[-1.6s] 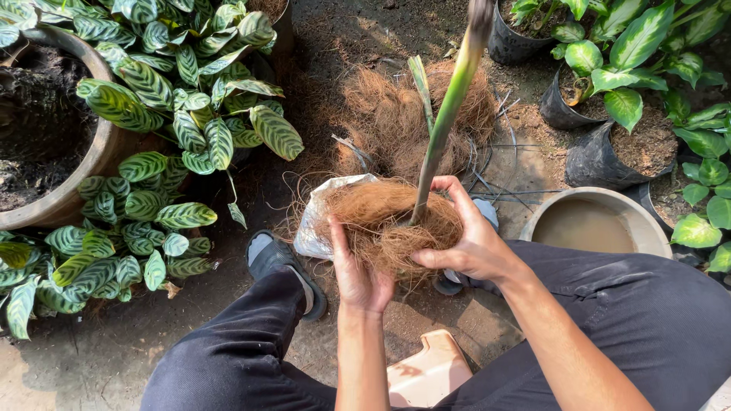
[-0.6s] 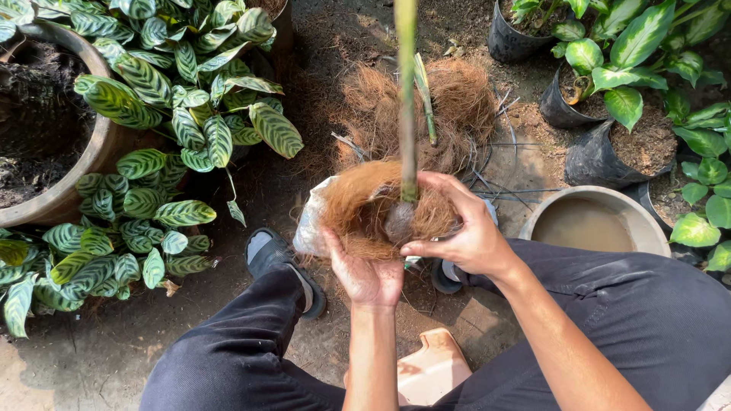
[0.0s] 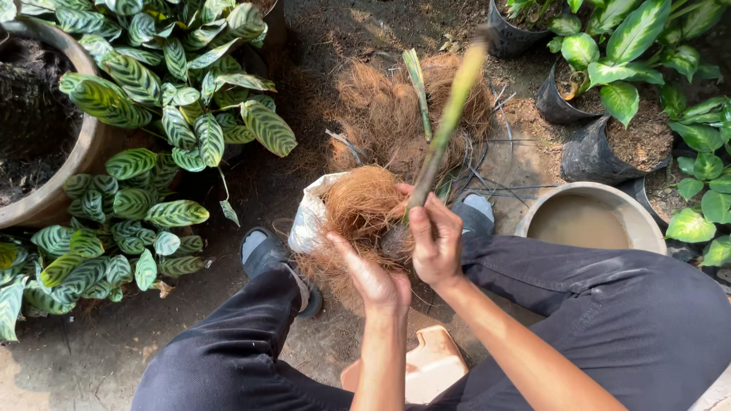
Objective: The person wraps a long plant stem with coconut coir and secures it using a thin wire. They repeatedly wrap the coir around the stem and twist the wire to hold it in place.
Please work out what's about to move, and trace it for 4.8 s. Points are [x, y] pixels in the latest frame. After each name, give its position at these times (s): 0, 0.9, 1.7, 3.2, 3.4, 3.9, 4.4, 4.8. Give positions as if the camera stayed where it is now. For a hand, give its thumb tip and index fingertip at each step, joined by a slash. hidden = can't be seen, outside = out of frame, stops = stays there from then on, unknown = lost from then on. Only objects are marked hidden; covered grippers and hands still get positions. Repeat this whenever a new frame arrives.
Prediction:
long plant stem with soil ball: [416, 205] [402, 235] [437, 207] [435, 180] [439, 177] [406, 198] [402, 213] [406, 218]
clump of brown coconut coir: [363, 217] [357, 217] [352, 210] [314, 180] [343, 143] [398, 128] stops
left hand: [333, 243]/[339, 234] [329, 234]/[356, 209] [311, 232]/[335, 204] [264, 196]/[279, 173] [322, 141]/[334, 143] [395, 186]/[396, 167] [415, 209]/[413, 190] [339, 198]/[360, 176]
right hand: [415, 210]/[400, 216] [378, 245]/[387, 235] [408, 215]/[414, 184] [461, 175]/[441, 179] [466, 172]/[442, 177] [451, 175]/[412, 177] [446, 171]/[413, 190] [434, 181]/[404, 193]

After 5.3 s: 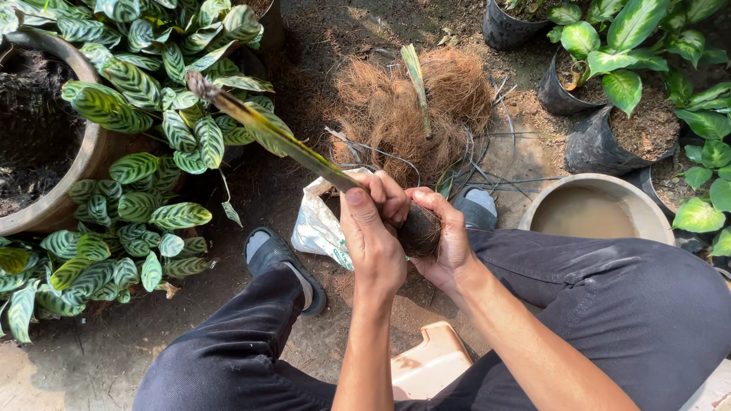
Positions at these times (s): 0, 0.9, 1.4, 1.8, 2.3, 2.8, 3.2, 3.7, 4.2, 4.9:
long plant stem with soil ball: [400, 217] [392, 214] [401, 231] [408, 225] [399, 234] [392, 227] [382, 226] [404, 231] [400, 222] [405, 215]
left hand: [355, 191]/[383, 195] [419, 209]/[398, 188] [416, 215]/[407, 182] [424, 213]/[414, 185] [425, 226]/[425, 206] [403, 203]/[404, 196] [387, 201]/[394, 206] [437, 214]/[423, 207] [391, 203]/[393, 167] [403, 211]/[406, 186]
right hand: [421, 189]/[404, 195] [444, 186]/[416, 184] [427, 196]/[402, 197] [431, 193]/[405, 193] [428, 193]/[400, 198] [438, 199]/[396, 205] [437, 193]/[374, 208] [428, 194]/[397, 204] [423, 199]/[408, 208] [439, 187]/[406, 191]

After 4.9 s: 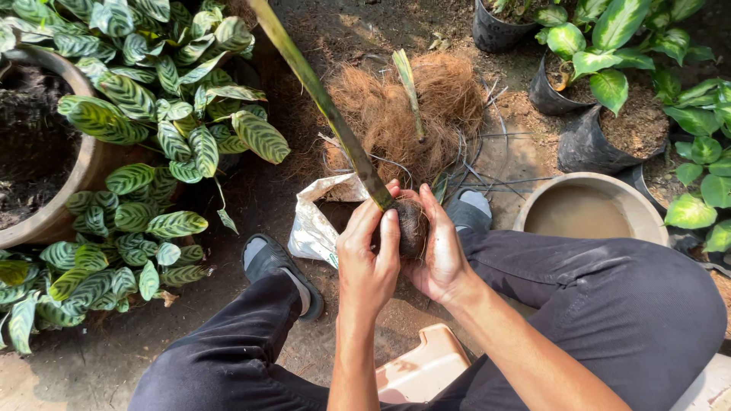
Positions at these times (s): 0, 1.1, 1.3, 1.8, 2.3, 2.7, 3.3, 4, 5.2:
long plant stem with soil ball: [394, 215] [339, 217] [345, 219] [411, 221] [404, 231] [392, 237] [386, 239] [398, 243] [398, 237]
left hand: [391, 211]/[394, 186] [363, 212]/[357, 206] [376, 218]/[361, 205] [414, 230]/[402, 208] [411, 239]/[400, 216] [397, 229]/[395, 223] [396, 228]/[389, 222] [405, 243]/[399, 224] [392, 249]/[397, 230]
right hand: [428, 187]/[395, 192] [382, 257]/[375, 203] [381, 246]/[372, 197] [419, 202]/[392, 212] [406, 198]/[382, 213] [404, 212]/[390, 224] [406, 210]/[385, 222] [405, 210]/[378, 221] [404, 210]/[379, 216]

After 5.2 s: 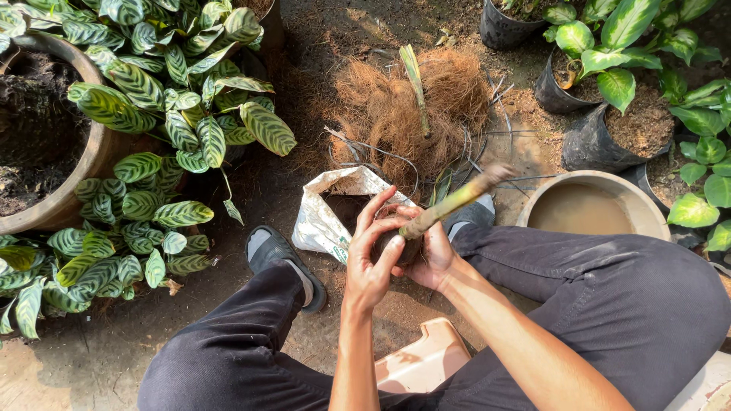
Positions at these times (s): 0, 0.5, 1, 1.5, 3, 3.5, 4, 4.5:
left hand: [400, 245]/[406, 226] [419, 243]/[413, 223] [406, 243]/[409, 228] [409, 236]/[406, 219] [423, 238]/[402, 206] [407, 232]/[406, 219] [409, 231]/[407, 218] [424, 244]/[400, 201]
right hand: [413, 206]/[387, 212] [417, 205]/[400, 214] [412, 211]/[395, 215] [414, 204]/[403, 205] [410, 204]/[394, 206] [411, 207]/[391, 214] [417, 202]/[403, 213] [421, 197]/[401, 204]

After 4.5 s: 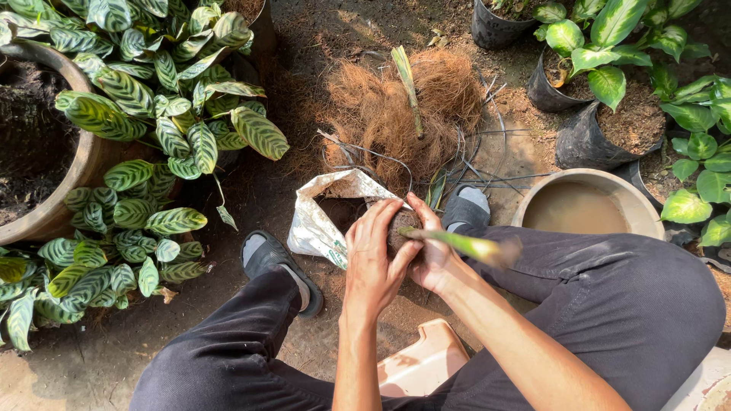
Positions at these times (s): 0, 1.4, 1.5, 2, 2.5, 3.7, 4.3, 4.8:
long plant stem with soil ball: [407, 232] [397, 224] [402, 229] [402, 223] [391, 228] [386, 234] [395, 228] [396, 224]
left hand: [419, 244]/[394, 202] [401, 237]/[401, 213] [400, 239]/[401, 214] [399, 237]/[389, 223] [411, 236]/[384, 227] [399, 238]/[391, 227] [385, 239]/[385, 228] [397, 238]/[384, 223]
right hand: [416, 197]/[396, 204] [416, 196]/[401, 213] [415, 190]/[401, 206] [417, 198]/[391, 210] [421, 200]/[397, 208] [408, 198]/[375, 221] [411, 191]/[379, 212] [421, 194]/[388, 213]

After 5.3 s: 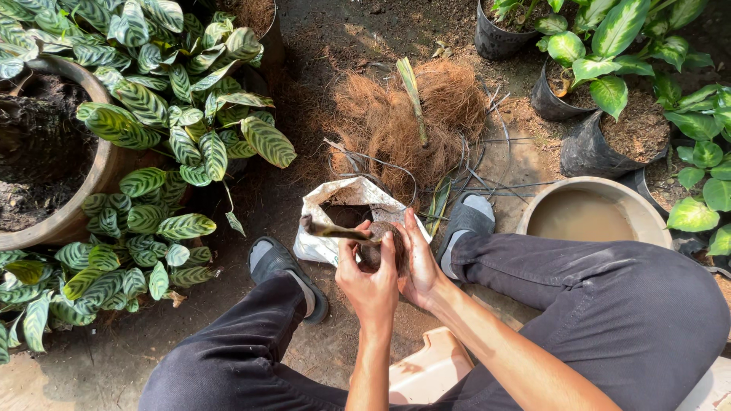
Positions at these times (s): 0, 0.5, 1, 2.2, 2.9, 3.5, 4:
long plant stem with soil ball: [375, 243] [373, 248] [365, 240] [383, 252] [368, 243] [387, 258] [376, 246]
thin gray wire: [377, 162] [377, 162] [377, 162] [377, 162] [377, 162] [376, 186] [413, 203]
short pale green plant stem: [415, 100] [415, 100] [415, 100] [413, 98] [419, 121] stops
left hand: [389, 237]/[369, 232] [405, 244]/[371, 220] [392, 234]/[367, 216] [403, 250]/[383, 230] [391, 243]/[373, 230] [417, 269]/[383, 215] [406, 253]/[364, 205]
right hand: [417, 214]/[390, 224] [419, 211]/[377, 219] [406, 197]/[396, 206] [430, 154]/[433, 147] [423, 161]/[427, 181] [385, 183]/[377, 182] [457, 205]/[453, 206]

